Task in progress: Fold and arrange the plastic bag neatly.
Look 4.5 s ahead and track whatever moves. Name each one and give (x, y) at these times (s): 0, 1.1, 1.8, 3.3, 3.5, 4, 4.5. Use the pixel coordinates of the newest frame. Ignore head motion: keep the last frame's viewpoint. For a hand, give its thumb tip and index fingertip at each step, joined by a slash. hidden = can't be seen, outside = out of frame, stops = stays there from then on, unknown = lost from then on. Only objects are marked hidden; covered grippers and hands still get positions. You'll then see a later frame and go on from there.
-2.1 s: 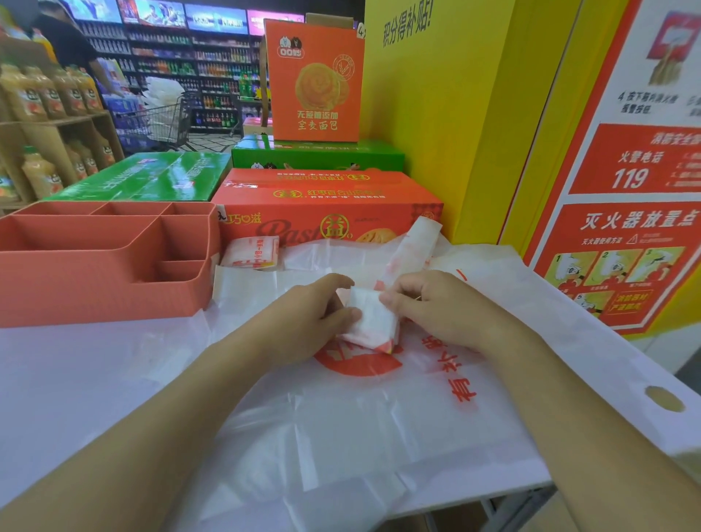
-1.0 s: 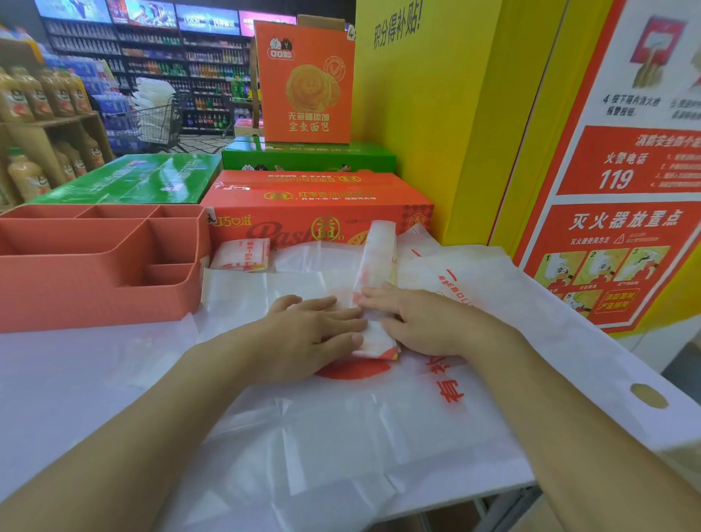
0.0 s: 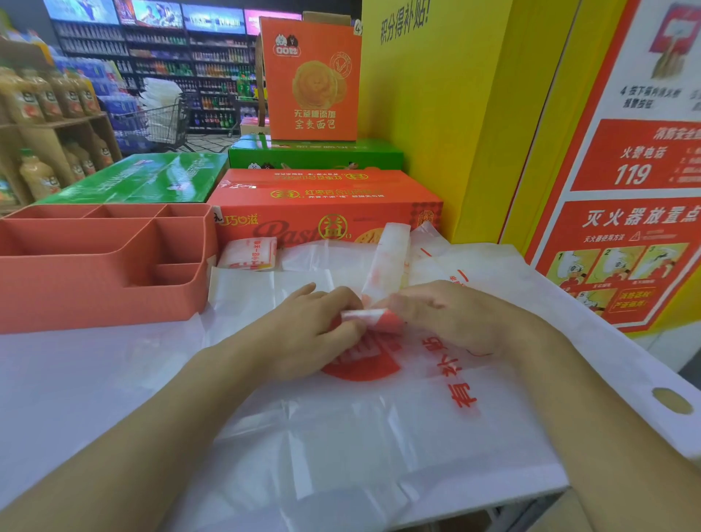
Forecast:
white plastic bag with red print: (379, 304) (372, 312) (370, 310) (363, 303) (364, 302) (367, 302) (362, 297)
left hand: (363, 313)/(360, 316) (358, 308)/(358, 294) (364, 327)/(364, 313) (365, 317)/(371, 312) (375, 320)/(369, 317) (362, 317)/(360, 322) (351, 303)/(346, 292)
right hand: (385, 298)/(374, 317) (381, 319)/(371, 297) (372, 320)/(355, 296) (387, 337)/(365, 317) (385, 316)/(368, 313) (373, 315)/(378, 317) (379, 295)/(374, 292)

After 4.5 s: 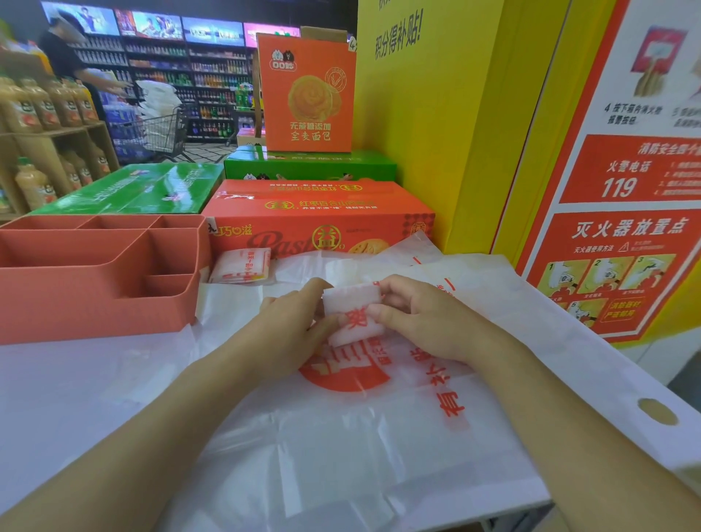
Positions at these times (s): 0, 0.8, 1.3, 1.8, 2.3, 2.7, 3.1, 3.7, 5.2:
white plastic bag with red print: (354, 308) (356, 319) (350, 319) (358, 323) (356, 311) (352, 308) (352, 306) (345, 289) (307, 273)
left hand: (342, 314)/(337, 303) (339, 314)/(349, 306) (344, 325)/(348, 309) (354, 352)/(348, 314) (344, 296)/(321, 327) (347, 325)/(325, 338) (333, 306)/(332, 319) (330, 301)/(336, 291) (288, 264)/(303, 264)
right hand: (370, 306)/(365, 303) (366, 323)/(343, 292) (364, 334)/(347, 303) (379, 355)/(353, 301) (365, 315)/(384, 321) (356, 312)/(367, 316) (355, 298)/(378, 313) (352, 286)/(349, 287) (335, 284)/(332, 290)

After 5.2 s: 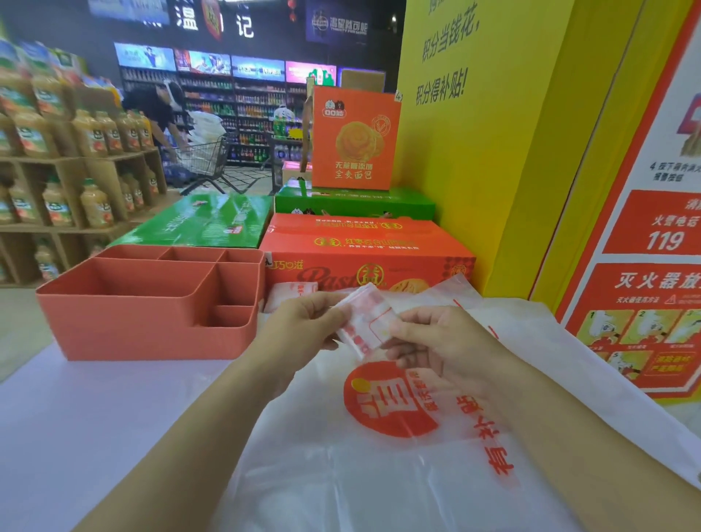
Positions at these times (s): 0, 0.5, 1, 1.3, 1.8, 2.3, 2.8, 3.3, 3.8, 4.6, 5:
white plastic bag with red print: (367, 317) (307, 281) (284, 288) stops
white plastic bag with red print: (396, 422) (396, 422) (396, 422) (396, 422) (396, 422) (396, 422) (385, 412) (389, 417) (389, 412) (389, 381) (389, 381)
left hand: (346, 307)/(359, 306) (329, 376)/(315, 349) (327, 376)/(315, 348) (331, 377)/(311, 352) (337, 377)/(311, 358) (342, 378)/(332, 347) outside/(409, 460) outside/(396, 448) (344, 479)/(369, 449) (281, 412)/(244, 411) (273, 409)/(253, 401)
right hand: (389, 328)/(385, 332) (324, 289)/(323, 290) (299, 284)/(311, 304) (299, 284)/(309, 285) (340, 325)/(343, 333) (407, 419)/(412, 365) (425, 449)/(414, 423) outside/(455, 461) (511, 496)/(477, 444) (509, 418)/(544, 389) (525, 412)/(559, 404)

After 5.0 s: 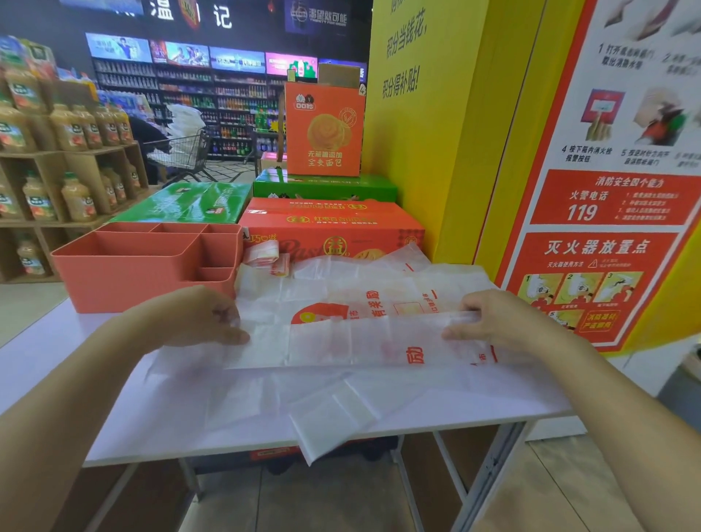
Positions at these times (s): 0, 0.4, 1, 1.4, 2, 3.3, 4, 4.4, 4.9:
white plastic bag with red print: (348, 329) (353, 332) (357, 329) (356, 332) (355, 345) (359, 327) (356, 313) stops
left hand: (248, 337)/(233, 331) (261, 322)/(245, 328) (260, 326)/(258, 334) (263, 344)/(280, 320) (341, 378)/(348, 340) (291, 320)/(273, 335) (288, 309)/(252, 308) (278, 297)/(237, 308) (294, 289)/(287, 277)
right hand: (440, 333)/(468, 329) (451, 314)/(472, 340) (454, 322)/(461, 336) (445, 329)/(440, 313) (383, 375)/(363, 341) (430, 325)/(445, 343) (421, 309)/(466, 308) (431, 319)/(460, 311) (422, 311)/(425, 281)

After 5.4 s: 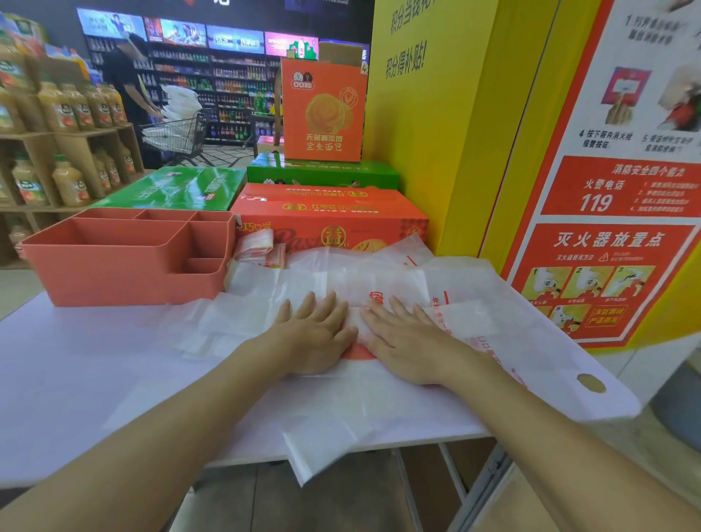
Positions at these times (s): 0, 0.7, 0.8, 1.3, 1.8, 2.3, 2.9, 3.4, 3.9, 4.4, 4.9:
white plastic bag with red print: (355, 324) (354, 324) (353, 326) (356, 311) (347, 298) (346, 303) (353, 301) (356, 311) (353, 306) (367, 284) (378, 293)
left hand: (349, 333)/(345, 305) (338, 340)/(342, 315) (328, 343)/(338, 321) (288, 314)/(287, 332) (246, 287)/(233, 302) (245, 301)/(218, 303) (278, 281)/(263, 264) (347, 318)/(340, 293) (349, 324)/(342, 309) (320, 284)/(300, 305) (322, 296)/(325, 306)
right hand: (366, 334)/(363, 305) (379, 336)/(366, 323) (381, 340)/(369, 323) (416, 321)/(413, 332) (444, 302)/(489, 302) (445, 304)/(476, 306) (428, 294)/(431, 262) (367, 320)/(367, 294) (359, 325)/(350, 296) (416, 259)/(414, 268) (413, 279)/(406, 271)

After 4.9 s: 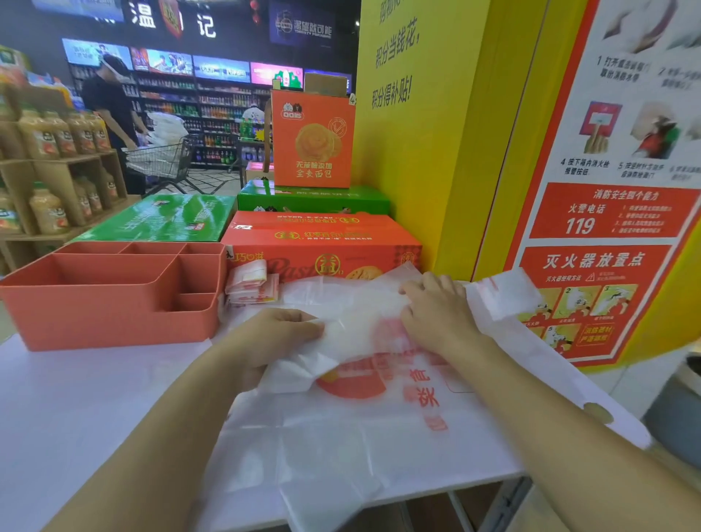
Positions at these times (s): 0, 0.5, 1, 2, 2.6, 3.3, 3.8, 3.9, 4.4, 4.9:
white plastic bag with red print: (378, 325) (368, 329) (367, 332) (364, 338) (362, 345) (372, 339) (370, 337) (369, 337) (367, 332) (363, 341)
left hand: (322, 331)/(324, 341) (320, 331)/(319, 348) (286, 305)/(297, 321) (323, 331)/(330, 321) (325, 348)/(334, 348) (334, 358)/(340, 352) (322, 375)/(340, 350) (321, 357)/(335, 345) (323, 345)/(333, 331) (331, 344)/(321, 352)
right hand: (413, 308)/(404, 299) (340, 386)/(318, 352) (330, 380)/(344, 381) (358, 343)/(357, 321) (370, 339)/(366, 327) (368, 358)/(358, 360) (363, 370)/(350, 362) (360, 378)/(365, 381) (355, 355)/(362, 366) (372, 339)/(377, 332)

